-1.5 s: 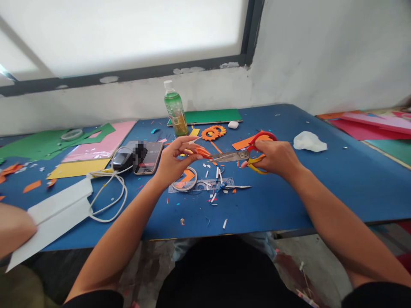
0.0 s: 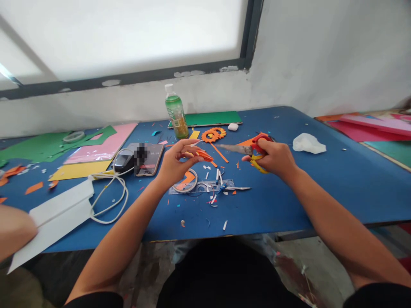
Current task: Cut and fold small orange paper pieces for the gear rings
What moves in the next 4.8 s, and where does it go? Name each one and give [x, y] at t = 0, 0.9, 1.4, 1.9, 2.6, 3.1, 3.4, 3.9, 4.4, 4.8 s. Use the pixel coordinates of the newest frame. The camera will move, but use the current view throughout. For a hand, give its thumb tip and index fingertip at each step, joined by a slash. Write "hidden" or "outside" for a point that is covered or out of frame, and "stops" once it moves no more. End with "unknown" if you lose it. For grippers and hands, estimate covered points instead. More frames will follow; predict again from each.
red and yellow scissors: [252, 151] [244, 159] stops
folded orange paper piece: [204, 156] [209, 159] [224, 180] [226, 180] [227, 180] [227, 181] [228, 182] [227, 181] [219, 167] [217, 167]
left hand: [204, 158]/[200, 142] [209, 164]/[206, 147] [223, 185]/[223, 159] [224, 186]/[225, 161] [224, 185]/[225, 161] [225, 185]/[225, 161] [226, 186]/[227, 162] [225, 183]/[225, 168] [218, 171]/[215, 160] [217, 170]/[214, 153]
right hand: [244, 154]/[257, 153] [242, 157]/[244, 153] [237, 185]/[233, 185] [237, 188]/[233, 188] [237, 187]/[233, 187] [237, 186]/[234, 186] [237, 183]/[235, 187] [248, 155]/[248, 160] [236, 182]/[238, 179] [233, 184]/[235, 185]

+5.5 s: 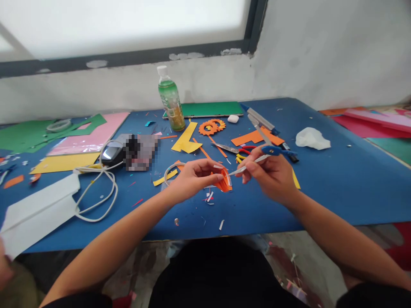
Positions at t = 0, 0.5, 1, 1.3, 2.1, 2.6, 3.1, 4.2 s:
blue and silver compass with pen: [267, 152] [268, 158] [267, 156] [268, 158] [281, 164] [270, 169] [269, 161] [268, 164]
right hand: [244, 162]/[247, 167] [241, 165]/[245, 168] [243, 164]/[241, 169] [244, 167]/[245, 169] [249, 170]/[251, 169] [241, 173]/[245, 173] stops

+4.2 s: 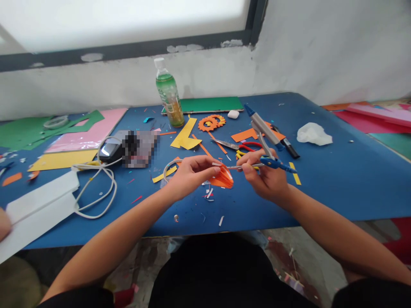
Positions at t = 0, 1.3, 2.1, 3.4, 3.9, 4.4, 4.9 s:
blue and silver compass with pen: [269, 160] [261, 184] [262, 186] [276, 197] [272, 196] [268, 187] [286, 185]
right hand: [241, 167]/[245, 168] [234, 185]/[237, 187] [236, 184]/[238, 188] [243, 190]/[243, 194] [241, 189]/[242, 192] [236, 186]/[237, 187] [246, 182]/[253, 187]

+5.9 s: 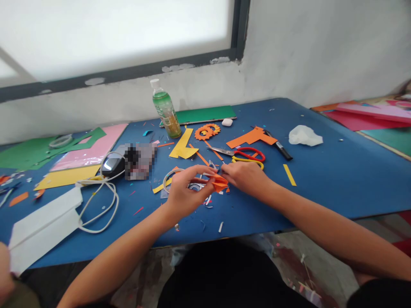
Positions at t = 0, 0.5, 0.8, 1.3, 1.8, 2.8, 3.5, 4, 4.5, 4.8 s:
left hand: [211, 181]/[214, 175] [219, 180]/[217, 174] [218, 178]/[220, 175] [220, 177]/[219, 174] [221, 184]/[218, 171] [219, 178]/[215, 171] [218, 180]/[217, 174] [218, 179]/[218, 174] stops
right hand: [222, 174]/[226, 172] [224, 186]/[226, 183] [225, 183]/[225, 183] [224, 181]/[223, 180] [222, 179]/[222, 177] [224, 180]/[222, 179] [222, 179]/[223, 175] [222, 178]/[223, 177] [223, 181]/[222, 177] [225, 181]/[220, 177]

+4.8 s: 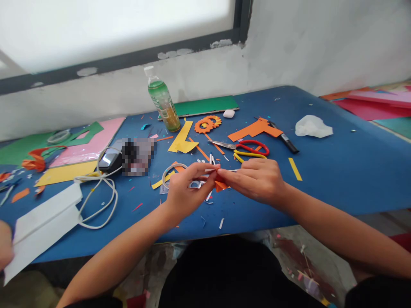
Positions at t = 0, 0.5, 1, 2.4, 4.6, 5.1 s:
right hand: [226, 177]/[220, 174] [223, 180]/[222, 176] [223, 183]/[228, 184] [222, 179]/[219, 175] unknown

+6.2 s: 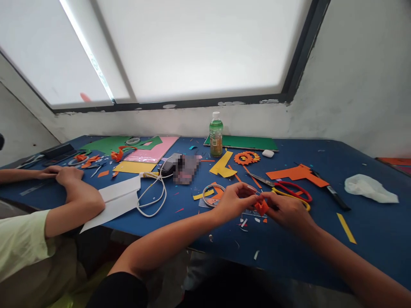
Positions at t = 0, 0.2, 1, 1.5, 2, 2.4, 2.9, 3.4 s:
red and yellow scissors: [283, 187] [283, 187] [283, 187] [283, 187] [277, 184] [278, 184] [282, 179] [277, 180]
folded orange paper piece: [261, 206] [260, 203] [257, 194] [252, 193] stops
white tape roll: [214, 195] [214, 195] [214, 195] [214, 195] [218, 194] [215, 195] [216, 194] [241, 181]
left hand: [266, 197]/[258, 194] [260, 195]/[256, 192] [251, 189]/[250, 185] [237, 179]/[236, 179] [233, 198]/[231, 184] [228, 192]/[230, 182] [228, 181]/[231, 172] [237, 168]/[235, 173]
right hand: [262, 200]/[259, 197] [262, 201]/[260, 202] [267, 191]/[268, 193] [274, 190]/[268, 188] [278, 191]/[281, 184] [283, 193]/[281, 183] [286, 187]/[285, 176] [276, 187]/[281, 178]

